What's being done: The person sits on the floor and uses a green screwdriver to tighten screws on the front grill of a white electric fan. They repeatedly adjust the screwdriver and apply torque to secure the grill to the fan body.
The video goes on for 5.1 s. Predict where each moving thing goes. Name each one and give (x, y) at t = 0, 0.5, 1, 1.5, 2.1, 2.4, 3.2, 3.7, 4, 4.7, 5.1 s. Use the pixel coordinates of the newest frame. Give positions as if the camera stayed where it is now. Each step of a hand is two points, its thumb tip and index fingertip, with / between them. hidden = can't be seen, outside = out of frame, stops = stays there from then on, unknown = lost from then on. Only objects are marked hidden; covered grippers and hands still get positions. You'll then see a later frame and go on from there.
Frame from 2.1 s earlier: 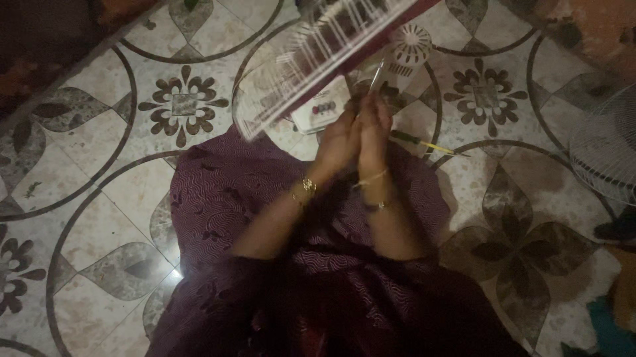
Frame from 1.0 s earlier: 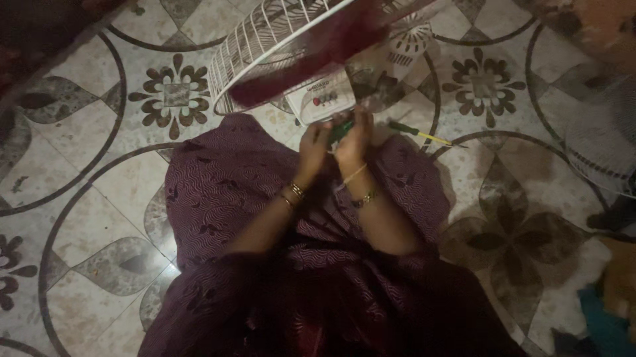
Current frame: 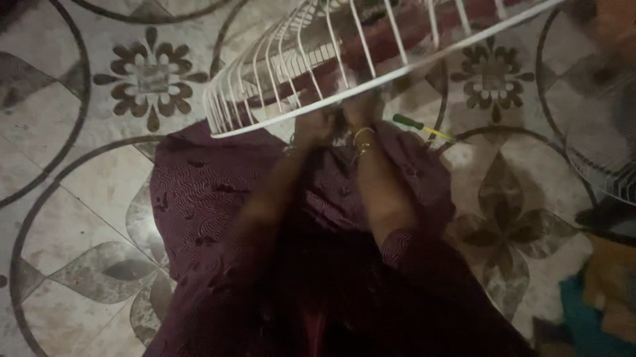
green-handled screwdriver: (332, 122) (338, 105) (336, 129) (353, 160) (347, 167) (449, 137) (357, 156) (367, 170) (366, 163) (344, 168) (362, 156)
white electric fan with red blades: (363, 40) (337, 46) (347, 49) (306, 69) (306, 69) (306, 69) (332, 58) stops
left hand: (331, 121)/(331, 97) (334, 120)/(329, 115) (335, 143)/(332, 130) (353, 164)/(359, 145) (344, 177)/(331, 130) (330, 150)/(314, 106) (329, 145)/(322, 110) (304, 138)/(307, 127) (295, 146)/(298, 133) (333, 186)/(329, 148) (328, 189)/(331, 144)
right hand: (338, 87)/(355, 76) (330, 107)/(339, 117) (328, 133)/(337, 114) (345, 183)/(341, 168) (327, 187)/(347, 172) (529, 186)/(529, 177) (339, 174)/(360, 162) (365, 207)/(374, 184) (378, 199)/(375, 178) (326, 218)/(345, 184) (394, 207)/(393, 171)

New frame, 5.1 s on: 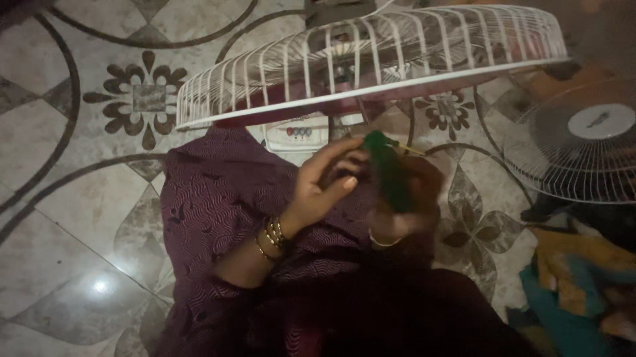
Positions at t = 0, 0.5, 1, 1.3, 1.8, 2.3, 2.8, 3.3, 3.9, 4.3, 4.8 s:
green-handled screwdriver: (379, 151) (367, 139) (346, 144) (357, 143) (358, 147) (355, 149) (355, 146) (347, 148) (346, 150) (345, 151) (351, 153)
left hand: (354, 181)/(355, 140) (342, 177)/(371, 155) (329, 158)/(355, 137) (345, 164)/(365, 131) (345, 168)/(353, 128) (348, 175)/(350, 128) (339, 171)/(347, 129) (332, 167)/(344, 130) (336, 173)/(345, 130) (338, 174)/(346, 131) (346, 177)/(350, 134)
right hand: (406, 195)/(402, 165) (357, 201)/(390, 183) (342, 204)/(360, 184) (350, 205)/(373, 181) (341, 197)/(382, 171) (346, 218)/(374, 189) (350, 212)/(377, 189) (345, 217)/(364, 194) (334, 213)/(355, 194) (338, 214)/(345, 197) (344, 213)/(370, 185)

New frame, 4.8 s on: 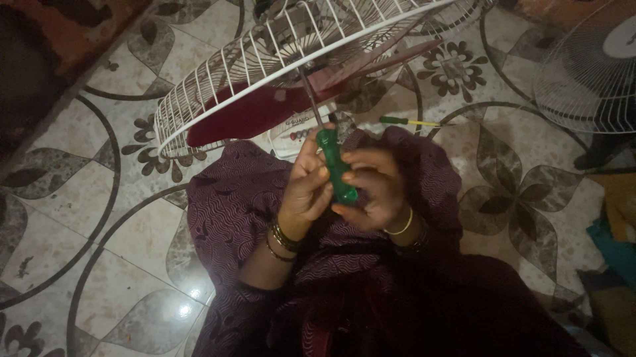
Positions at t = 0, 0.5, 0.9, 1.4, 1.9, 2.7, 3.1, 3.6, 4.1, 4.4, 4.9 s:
left hand: (327, 168)/(330, 126) (329, 170)/(329, 123) (312, 172)/(327, 124) (316, 157)/(328, 125) (320, 159)/(329, 128) (331, 169)/(334, 123) (325, 160)/(331, 128) (318, 166)/(325, 128) (333, 166)/(333, 122) (322, 161)/(329, 125) (322, 164)/(329, 130)
right hand: (332, 203)/(347, 171) (340, 202)/(358, 178) (334, 200)/(339, 192) (330, 202)/(338, 189) (333, 207)/(337, 187) (336, 212)/(353, 178) (329, 211)/(337, 178) (327, 210)/(328, 177) (335, 204)/(357, 160) (329, 209)/(346, 175) (328, 213)/(333, 183)

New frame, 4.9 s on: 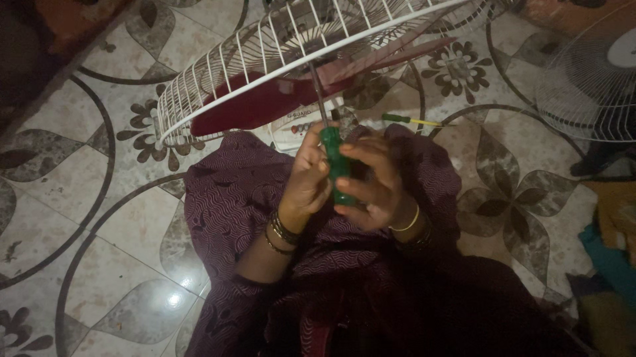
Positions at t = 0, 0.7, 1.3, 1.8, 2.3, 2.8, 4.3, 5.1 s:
green-handled screwdriver: (331, 142) (340, 133) (361, 105) (338, 119) (328, 131) (329, 134) (328, 138) (325, 136)
left hand: (327, 160)/(334, 126) (340, 157)/(339, 117) (360, 99)/(362, 84) (336, 148)/(356, 96) (323, 146)/(344, 125) (331, 153)/(344, 119) (327, 160)/(341, 123) (322, 160)/(341, 129)
right hand: (332, 210)/(339, 179) (350, 185)/(352, 168) (394, 154)/(391, 136) (349, 181)/(372, 152) (332, 200)/(339, 160) (335, 209)/(332, 166) (334, 207)/(328, 169) (336, 206)/(335, 174)

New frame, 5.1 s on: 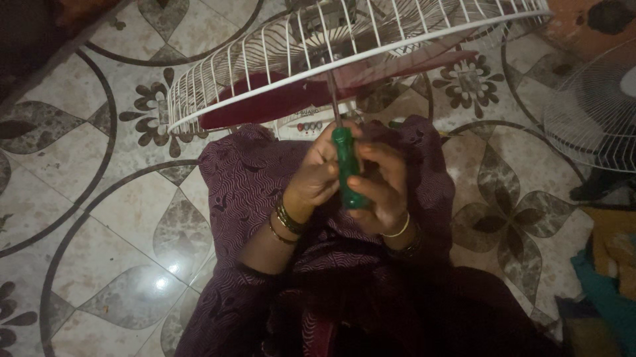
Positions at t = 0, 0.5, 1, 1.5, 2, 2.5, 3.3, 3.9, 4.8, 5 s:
green-handled screwdriver: (343, 141) (349, 143) (348, 144) (351, 144) (346, 139) (343, 134) (342, 139) (348, 139) (360, 146) (362, 149)
left hand: (337, 164)/(357, 134) (349, 170)/(367, 128) (349, 172)/(367, 130) (344, 176)/(366, 132) (340, 161)/(361, 130) (336, 158)/(354, 130) (331, 157)/(347, 141) (348, 169)/(359, 137) (358, 151)/(368, 133) (359, 154)/(371, 134)
right hand: (350, 213)/(353, 180) (354, 213)/(353, 183) (346, 215)/(364, 173) (345, 212)/(367, 175) (351, 210)/(351, 173) (349, 204)/(347, 165) (355, 213)/(347, 173) (344, 198)/(358, 164) (361, 184)/(367, 164) (364, 190)/(369, 168)

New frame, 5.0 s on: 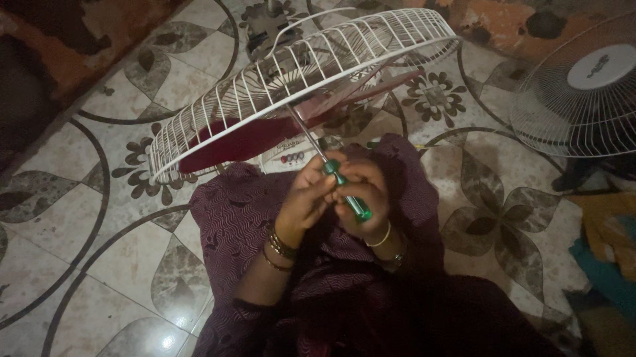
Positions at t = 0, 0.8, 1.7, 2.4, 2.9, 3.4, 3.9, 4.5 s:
green-handled screwdriver: (334, 171) (325, 167) (316, 174) (325, 178) (330, 180) (352, 193) (327, 157) (320, 159)
left hand: (333, 176)/(342, 156) (321, 169)/(335, 151) (298, 148)/(294, 130) (299, 149)/(296, 141) (296, 148)/(296, 145) (301, 151)/(303, 148) (317, 176)/(315, 154) (324, 177)/(336, 158)
right hand: (338, 208)/(341, 188) (333, 225)/(326, 182) (318, 223)/(316, 208) (322, 207)/(315, 186) (324, 186)/(327, 172) (350, 229)/(369, 216) (328, 194)/(356, 177) (327, 219)/(342, 188)

